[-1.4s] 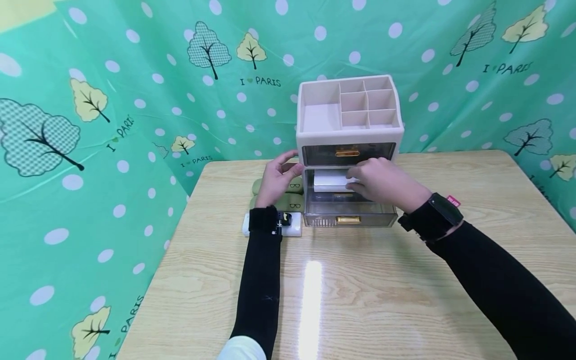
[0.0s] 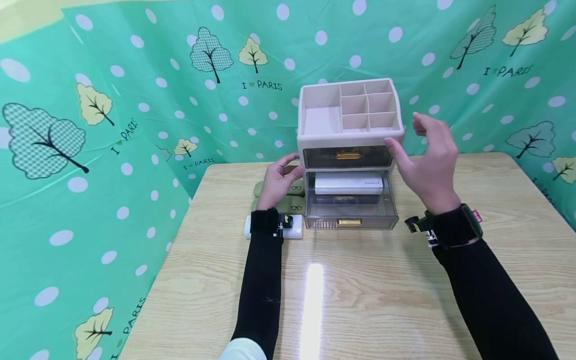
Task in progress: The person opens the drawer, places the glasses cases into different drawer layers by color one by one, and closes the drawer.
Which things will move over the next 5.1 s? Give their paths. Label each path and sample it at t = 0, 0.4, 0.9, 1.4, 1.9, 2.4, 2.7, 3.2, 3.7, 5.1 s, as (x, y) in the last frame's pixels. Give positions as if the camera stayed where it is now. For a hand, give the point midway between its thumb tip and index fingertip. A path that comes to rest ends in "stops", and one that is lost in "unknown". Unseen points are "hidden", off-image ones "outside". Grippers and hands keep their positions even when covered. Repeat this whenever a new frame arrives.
left hand: (300, 161) (299, 160) (300, 160) (299, 159) (295, 170) (289, 202) (280, 224) (276, 230) (274, 232) (267, 237)
right hand: (399, 127) (403, 129) (394, 141) (394, 142) (394, 144) stops

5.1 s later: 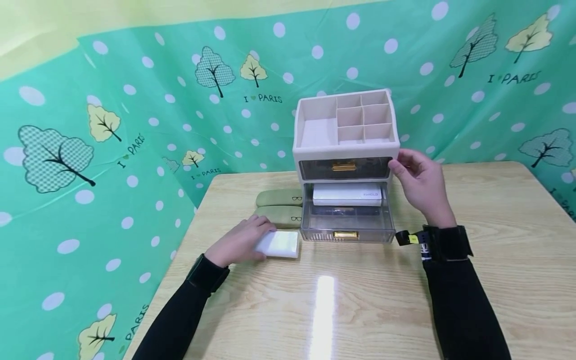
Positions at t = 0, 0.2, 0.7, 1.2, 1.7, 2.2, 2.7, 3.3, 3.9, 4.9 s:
white glasses case: (271, 243) (266, 240) (255, 222) (260, 212) (283, 205) (313, 201) (333, 200) (349, 205) (356, 209) (350, 215)
left hand: (266, 246) (262, 243) (248, 226) (250, 215) (273, 206) (302, 200) (322, 200) (339, 204) (348, 210) (343, 219)

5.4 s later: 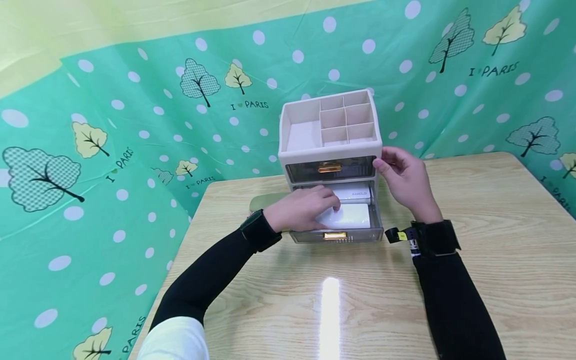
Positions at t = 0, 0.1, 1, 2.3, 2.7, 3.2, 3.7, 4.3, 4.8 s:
white glasses case: (344, 193) (344, 193) (344, 193) (344, 193) (344, 193) (327, 192) (326, 190) hidden hidden
white glasses case: (335, 216) (335, 216) (336, 216) (331, 217) (331, 217) (331, 214) (330, 208) (331, 198) (331, 190)
translucent drawer with gold handle: (336, 229) (336, 229) (336, 229) (333, 225) (333, 225) (334, 223) (333, 218) (333, 207) (333, 199)
left hand: (330, 222) (330, 222) (332, 221) (343, 240) (341, 237) (341, 233) (338, 226) (338, 214) (337, 204)

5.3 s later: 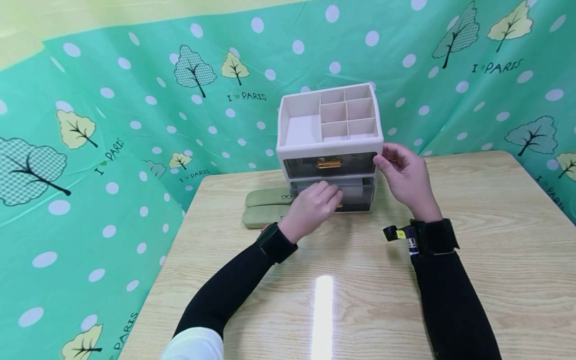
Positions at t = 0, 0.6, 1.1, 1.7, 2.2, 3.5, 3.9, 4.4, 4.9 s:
left hand: (337, 193) (335, 186) (335, 185) (336, 200) (335, 206) (334, 205) (334, 208) (333, 211) (334, 217)

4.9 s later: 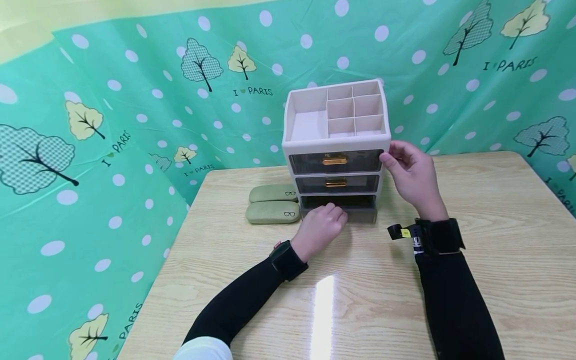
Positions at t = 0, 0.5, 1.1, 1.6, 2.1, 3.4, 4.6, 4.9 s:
translucent drawer with gold handle: (338, 210) (339, 213) (339, 217) (340, 222) stops
left hand: (339, 214) (338, 221) (341, 230) (342, 237) (343, 241) (314, 225) (278, 212) (276, 213)

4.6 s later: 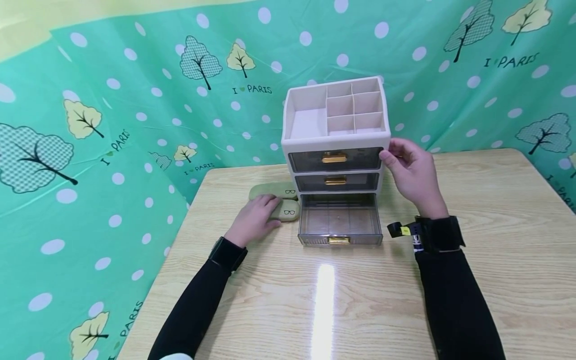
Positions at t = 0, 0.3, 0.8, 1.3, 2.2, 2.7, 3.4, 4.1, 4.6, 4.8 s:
green glasses case: (273, 210) (273, 210) (273, 211) (274, 216) (269, 205) (279, 205) (308, 205) (337, 211) (343, 214) (342, 214)
left hand: (278, 211) (276, 212) (274, 213) (273, 217) (265, 209) (277, 209) (304, 210) (335, 215) (343, 219) (343, 219)

